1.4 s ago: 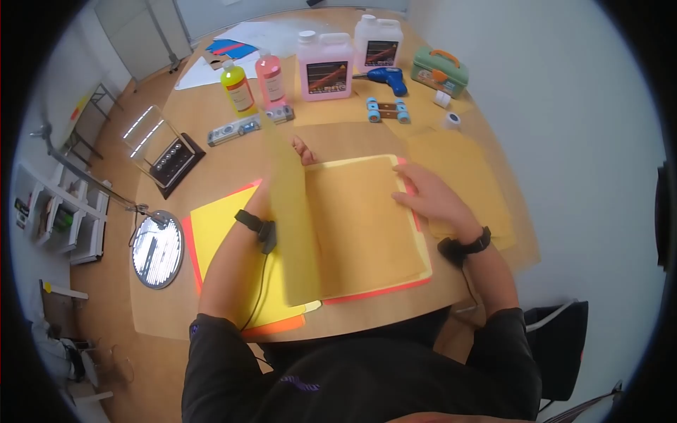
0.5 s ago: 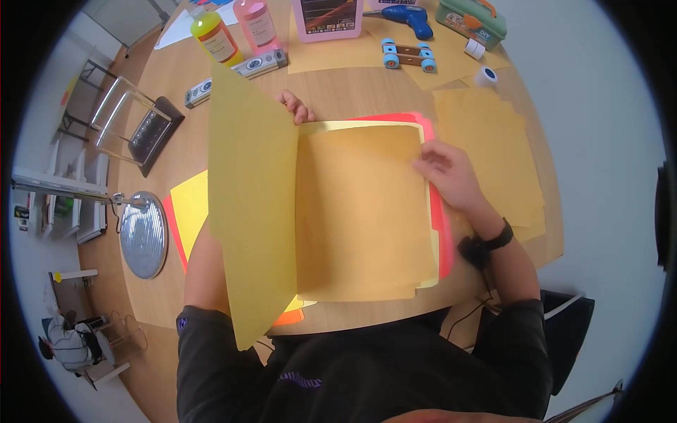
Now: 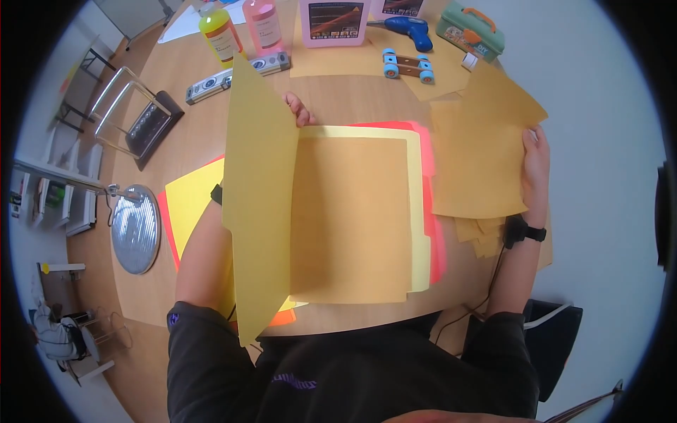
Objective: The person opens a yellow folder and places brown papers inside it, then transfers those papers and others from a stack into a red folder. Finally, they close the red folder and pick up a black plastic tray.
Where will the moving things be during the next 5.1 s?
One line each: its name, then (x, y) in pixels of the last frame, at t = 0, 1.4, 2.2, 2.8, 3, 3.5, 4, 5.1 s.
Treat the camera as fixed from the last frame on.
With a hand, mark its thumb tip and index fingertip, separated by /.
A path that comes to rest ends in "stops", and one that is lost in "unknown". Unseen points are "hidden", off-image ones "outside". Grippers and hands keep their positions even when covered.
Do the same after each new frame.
brown paper sheet: (484, 148) (482, 166) (490, 162) stops
brown paper sheet: (351, 219) (351, 219) (351, 219) (368, 207) (368, 209) (367, 208) (381, 192) (382, 195)
left hand: (283, 109)/(293, 113) (291, 108)/(298, 113) (300, 109)/(297, 115) (284, 113)/(291, 112) (279, 111)/(289, 110) (278, 113)/(290, 111) (281, 109)/(291, 110) (285, 109)/(293, 112)
right hand: (525, 128)/(521, 120) (504, 193)/(503, 141) (402, 217)/(413, 149) (411, 195)/(419, 144) (409, 206)/(417, 150) (411, 204)/(407, 171) (426, 167)/(424, 146) (417, 175)/(419, 159)

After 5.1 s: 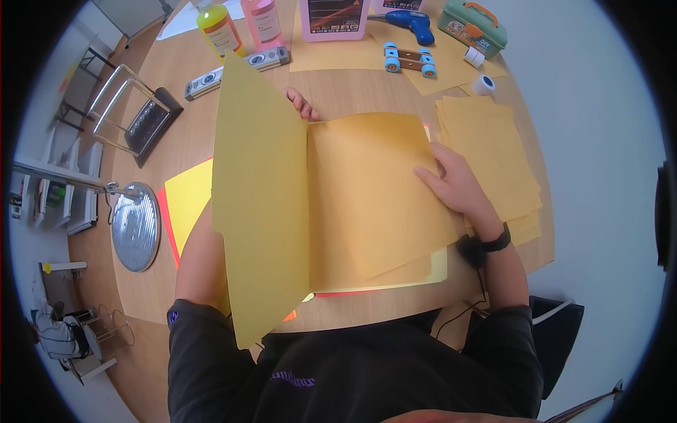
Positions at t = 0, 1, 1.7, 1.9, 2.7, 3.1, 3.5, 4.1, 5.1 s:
brown paper sheet: (383, 190) (385, 190) (385, 190) (415, 160) (501, 165) (494, 158) stops
brown paper sheet: hidden hidden hidden (368, 205) (368, 205) (368, 205) (368, 205) (364, 205) (383, 147)
right hand: (419, 170)/(421, 154) (418, 171)/(422, 158) (422, 169)/(426, 159) (471, 146)/(468, 127) (517, 154)/(521, 136) (510, 160)/(522, 137) (431, 172)/(440, 134) (407, 201)/(411, 146) (434, 159)/(437, 133)

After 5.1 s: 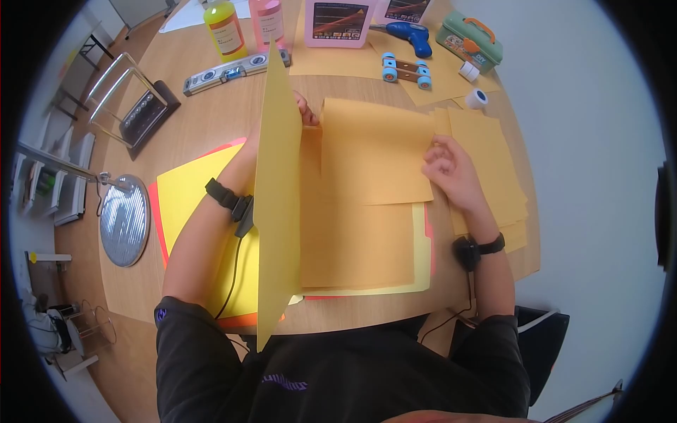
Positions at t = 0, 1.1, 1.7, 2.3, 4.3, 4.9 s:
right hand: (426, 168)/(430, 143) (419, 166)/(424, 174) (425, 162)/(423, 166) stops

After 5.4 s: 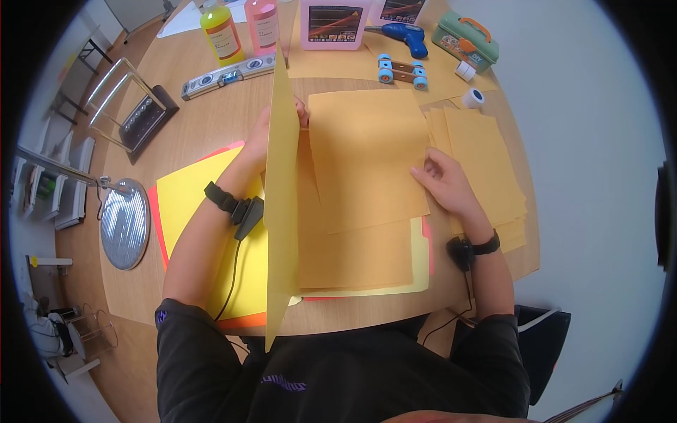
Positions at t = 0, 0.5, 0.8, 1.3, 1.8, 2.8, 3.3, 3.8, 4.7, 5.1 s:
yellow folder: (289, 209) (288, 208) (288, 208) (288, 207) (287, 207) (301, 212) (310, 212) (301, 213) stops
brown paper sheet: (370, 160) (369, 159) (369, 158) (467, 144) (479, 165) (477, 166) (477, 166) (477, 166) hidden hidden
brown paper sheet: (357, 256) (357, 256) (357, 256) (357, 256) (357, 256) (357, 256) (367, 207) (370, 214) (493, 133) (480, 163)
right hand: (412, 170)/(416, 167) (413, 171)/(414, 163) (413, 171)/(417, 167) (516, 142)/(509, 129) (516, 173)/(519, 167) (409, 187)/(414, 147) (401, 193)/(409, 153) (411, 180)/(411, 168) (529, 135)/(517, 132) (513, 162)/(510, 146)

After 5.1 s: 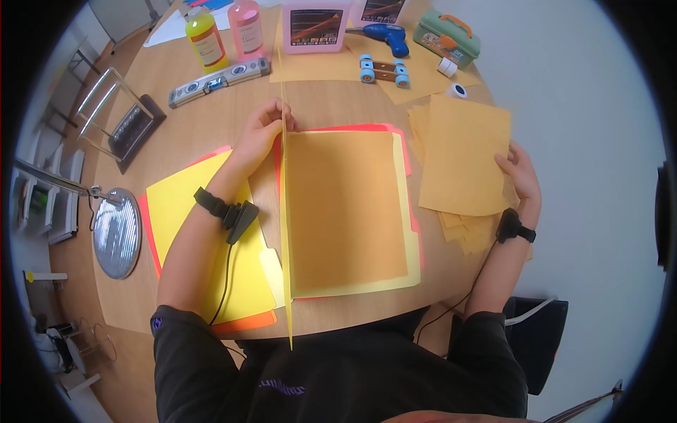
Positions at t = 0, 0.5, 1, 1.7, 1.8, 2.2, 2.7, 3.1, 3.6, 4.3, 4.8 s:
yellow folder: (287, 215) (287, 214) (289, 212) (305, 210) (297, 211) (309, 210) (340, 210) (330, 210) (331, 208) (334, 209) (338, 208)
brown paper sheet: (346, 208) (346, 208) (346, 208) (357, 197) (353, 197) (365, 193) (406, 201) (396, 201) (450, 134) (452, 150) (452, 153)
right hand: (498, 153)/(494, 137) (493, 164)/(502, 155) (413, 186)/(422, 150) (390, 193)/(397, 151) (390, 193)/(397, 152) (390, 190)/(394, 152) (390, 188)/(391, 158) (404, 166)/(407, 158) (485, 130)/(485, 125) (477, 152)/(484, 139) (471, 160)/(480, 142)

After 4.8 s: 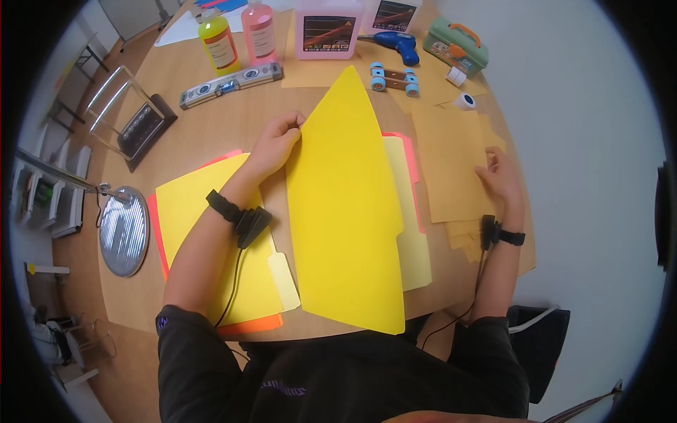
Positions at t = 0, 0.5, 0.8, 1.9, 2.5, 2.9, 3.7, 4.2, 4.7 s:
yellow folder: (347, 215) (348, 215) (349, 215) (352, 212) (353, 212) (388, 214) (249, 237) (259, 262) (259, 262)
right hand: (478, 170)/(487, 152) (477, 169)/(480, 152) (476, 169)/(479, 159) (422, 190)/(428, 158) (391, 225)/(391, 180) (404, 199)/(401, 165) (397, 211)/(407, 170) stops

